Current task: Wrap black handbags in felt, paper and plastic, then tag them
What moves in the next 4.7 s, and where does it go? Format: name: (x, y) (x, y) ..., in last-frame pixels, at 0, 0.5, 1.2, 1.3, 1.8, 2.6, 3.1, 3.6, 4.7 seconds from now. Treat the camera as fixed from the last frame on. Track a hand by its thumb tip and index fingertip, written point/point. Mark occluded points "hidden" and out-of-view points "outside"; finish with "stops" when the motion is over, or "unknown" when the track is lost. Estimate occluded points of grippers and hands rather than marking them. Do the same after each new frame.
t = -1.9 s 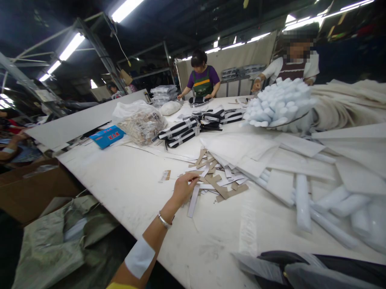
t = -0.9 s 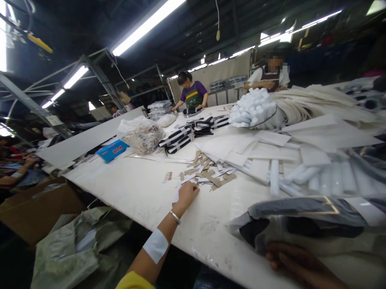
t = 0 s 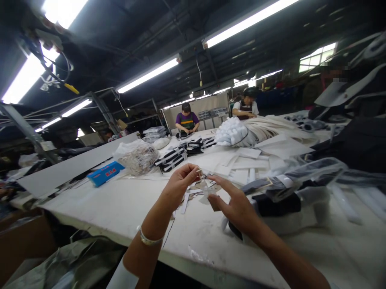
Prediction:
brown hang tag with white label and string: (204, 193) (226, 227) outside outside outside (243, 275) (253, 284) outside (269, 232)
left hand: (201, 169)/(200, 174) (207, 183)/(208, 184) (232, 216)/(236, 210) (234, 216)/(238, 215) (241, 213)/(245, 218) (233, 233)/(231, 234) (254, 224)/(254, 233) (241, 218)/(245, 223) (241, 184)/(243, 175)
right hand: (212, 194)/(209, 178) (227, 211)/(220, 204) (267, 260)/(258, 250) (269, 264)/(257, 252) (242, 265)/(235, 252) (250, 248)/(242, 231) (246, 266)/(249, 233) (259, 241)/(252, 242) (254, 199)/(249, 196)

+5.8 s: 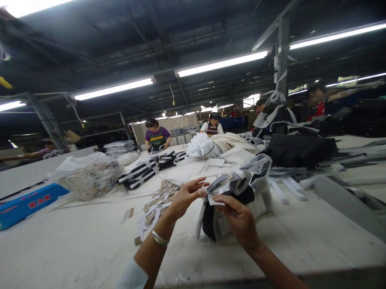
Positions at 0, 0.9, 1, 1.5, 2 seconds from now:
brown hang tag with white label and string: (218, 200) (209, 191) (209, 192) (204, 195) (189, 202)
left hand: (206, 192)/(206, 179) (209, 191)/(207, 171) (206, 193)/(208, 177) (201, 197)/(197, 191) (188, 205)/(182, 200)
right hand: (221, 203)/(215, 201) (211, 189)/(208, 167) (209, 191)/(208, 168) (212, 193)/(210, 178) (221, 196)/(214, 189)

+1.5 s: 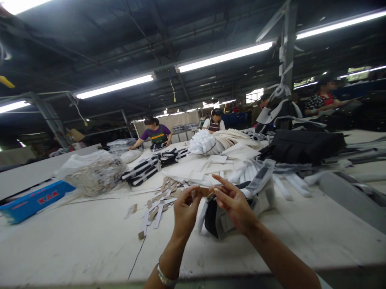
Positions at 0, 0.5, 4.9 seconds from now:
brown hang tag with white label and string: (206, 192) (191, 199) hidden
black handbag with gold clasp: (305, 146) (305, 146) (212, 193)
left hand: (203, 193)/(199, 187) (190, 202)/(184, 197) (186, 212)/(178, 204)
right hand: (214, 189)/(211, 175) (223, 193)/(216, 186) (237, 183)/(237, 185)

